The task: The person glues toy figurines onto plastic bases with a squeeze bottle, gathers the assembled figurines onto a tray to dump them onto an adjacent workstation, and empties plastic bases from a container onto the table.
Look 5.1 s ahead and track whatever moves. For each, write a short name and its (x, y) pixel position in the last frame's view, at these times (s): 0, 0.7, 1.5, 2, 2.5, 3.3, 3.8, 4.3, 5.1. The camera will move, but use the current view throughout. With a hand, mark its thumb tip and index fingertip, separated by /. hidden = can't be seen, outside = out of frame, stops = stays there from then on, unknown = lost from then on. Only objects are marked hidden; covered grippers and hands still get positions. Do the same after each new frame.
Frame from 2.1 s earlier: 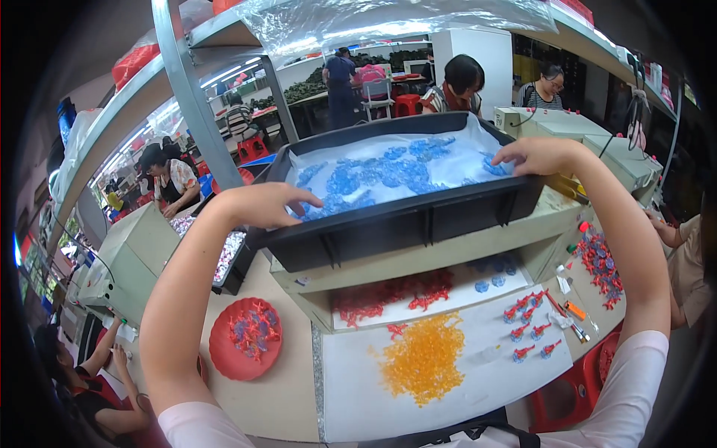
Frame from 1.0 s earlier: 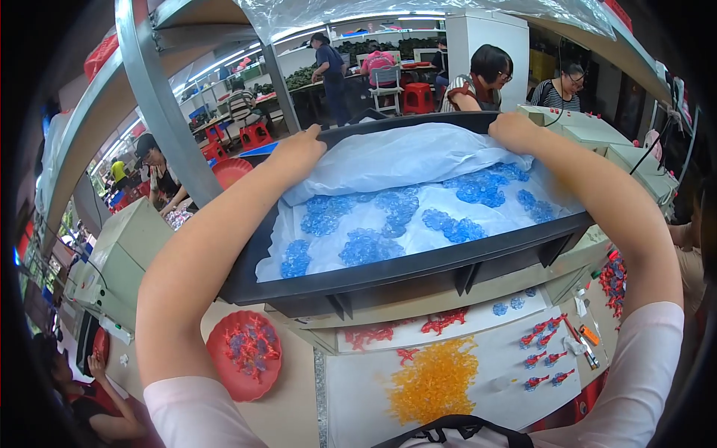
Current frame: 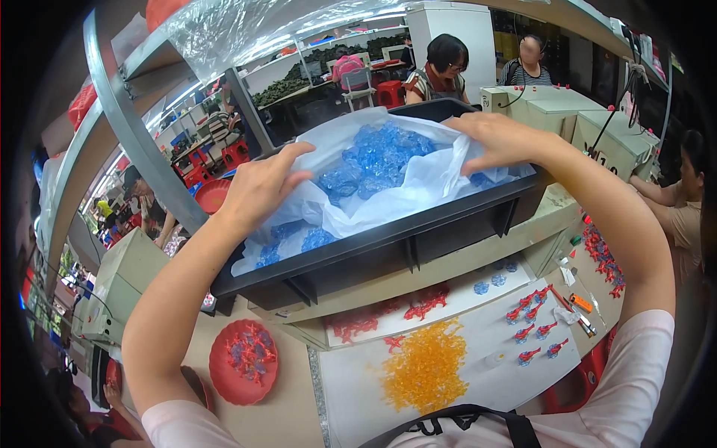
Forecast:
white liner sheet: (381, 174) (362, 153) (123, 249) (279, 402) (307, 375) (308, 363) (290, 366) (282, 390) (205, 365)
batch of blue plastic bases: (379, 160) (375, 143) (330, 314) (311, 398) (342, 375) (366, 381) (362, 381) (344, 391) (350, 387)
left hand: (304, 177)/(306, 151) (269, 162)/(271, 155) unknown
right hand: (466, 163)/(448, 127) (444, 107)/(438, 104) (478, 106)/(455, 108) (344, 388)/(339, 385) (368, 372)/(364, 355) (369, 369)/(370, 350) (362, 371)/(370, 347) (355, 379)/(362, 354) (342, 418)/(332, 414)

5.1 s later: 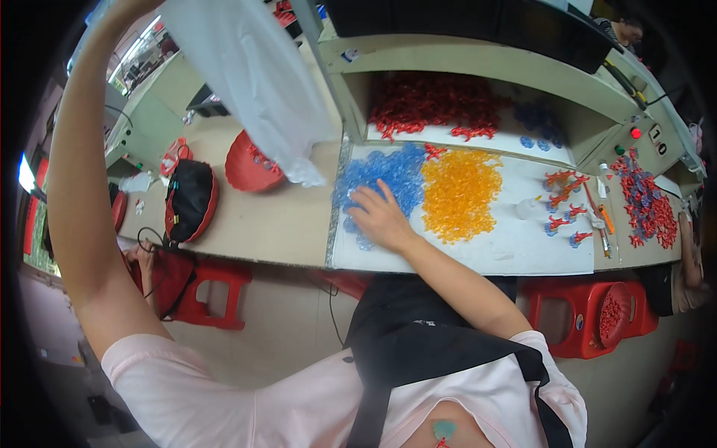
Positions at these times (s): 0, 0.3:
white liner sheet: (252, 84) (294, 59)
batch of blue plastic bases: (381, 185) (414, 151)
right hand: (359, 220)/(352, 209) (330, 237)/(353, 160)

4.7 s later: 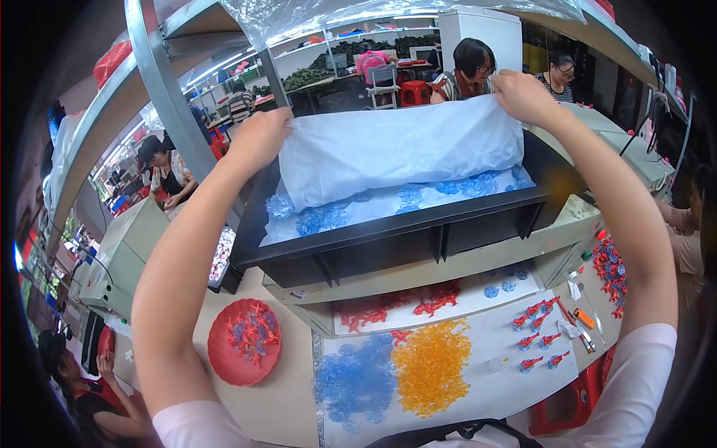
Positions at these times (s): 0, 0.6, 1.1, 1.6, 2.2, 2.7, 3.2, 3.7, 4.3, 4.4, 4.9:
white liner sheet: (401, 148) (402, 170) (391, 163) (381, 153) (413, 161) (427, 148) (401, 103) (273, 287) (292, 337) (294, 335) (308, 332)
batch of blue plastic bases: (405, 161) (408, 146) hidden hidden (396, 146) hidden hidden hidden (363, 327) (362, 327) (380, 332)
left hand: (289, 134)/(288, 130) (303, 152)/(303, 149) (300, 171)/(317, 129) (286, 155)/(294, 144) (350, 179)/(332, 167) (343, 134)/(344, 128) (281, 85)/(283, 76) unknown
right hand: (503, 99)/(503, 98) (485, 114)/(481, 94) (513, 154)/(497, 137) (515, 157)/(499, 148) (524, 169)/(519, 153) (515, 132)/(503, 125) (523, 77)/(513, 61) (441, 268)/(399, 257) (368, 355)/(363, 346) (367, 356)/(363, 348) (375, 354)/(379, 337)

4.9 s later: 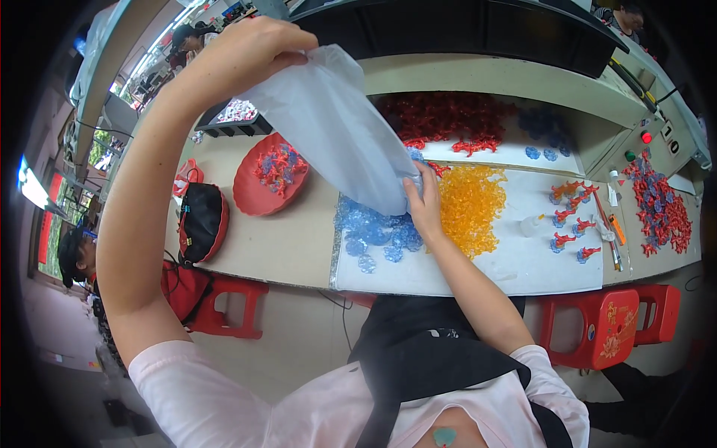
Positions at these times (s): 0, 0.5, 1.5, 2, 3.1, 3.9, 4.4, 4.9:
white liner sheet: (336, 132) (341, 109) (264, 177) (462, 157) hidden hidden hidden hidden
batch of blue plastic bases: (412, 168) (404, 183) (390, 205) stops
single blue plastic base: hidden hidden hidden (234, 242) (234, 242) (271, 217) hidden hidden
left hand: (293, 55)/(303, 47) outside (187, 167)/(175, 128) (389, 175)/(416, 173) (431, 115)/(429, 108) (277, 223)/(272, 211) (344, 162)/(327, 122) outside
right hand: (404, 182)/(411, 165) (404, 187)/(423, 156) (363, 189)/(343, 164) (499, 172)/(482, 169) (522, 92)/(522, 80) (527, 226)/(515, 193) unknown

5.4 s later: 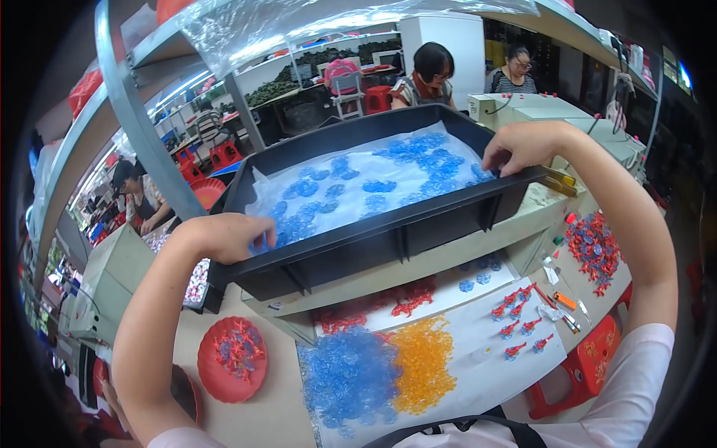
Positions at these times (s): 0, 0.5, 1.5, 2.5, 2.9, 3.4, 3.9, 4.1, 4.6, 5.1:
white liner sheet: (370, 185) (355, 193) (367, 186) (356, 178) (355, 184) (361, 183) (362, 182) (362, 179) (361, 181) (363, 173)
batch of blue plastic bases: (375, 181) (366, 186) (377, 185) (383, 158) (385, 150) (397, 139) hidden hidden hidden hidden
left hand: (249, 255)/(267, 240) (251, 220)/(248, 216) (263, 204)/(246, 208) (272, 191)/(273, 186) (278, 202)/(280, 194) (279, 222)/(288, 208) (278, 219)/(294, 192) (265, 217)/(292, 194) (272, 221)/(288, 197) (281, 237)/(276, 209)
right hand: (503, 178)/(487, 171) (493, 185)/(489, 178) (478, 152)/(470, 154) (434, 140)/(424, 137) (439, 145)/(434, 144) (433, 142)/(424, 134) (434, 145)/(429, 139) (436, 148)/(432, 140) (427, 145)/(423, 142) (420, 118)/(421, 115)

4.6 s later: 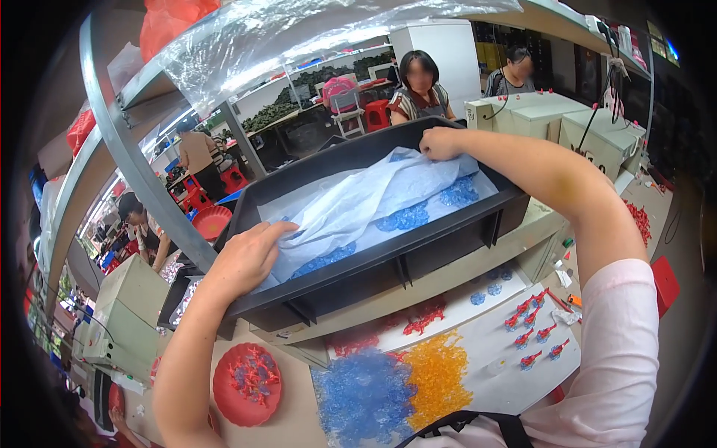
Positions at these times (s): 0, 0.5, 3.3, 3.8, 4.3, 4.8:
white liner sheet: (364, 202) (366, 194) (323, 356) (322, 351) (330, 424) (302, 362)
batch of blue plastic bases: hidden hidden (375, 367) (380, 366) (377, 415) (377, 373)
left hand: (276, 250)/(290, 225) (287, 265)/(280, 236) (239, 332)/(245, 310) (221, 301)/(228, 281) (270, 365)/(303, 356) (163, 236)/(175, 218)
right hand: (429, 158)/(425, 156) (418, 132)/(420, 128) (404, 341)/(401, 341) (400, 330)/(401, 328) (386, 406)/(384, 372) (371, 389)/(375, 357)

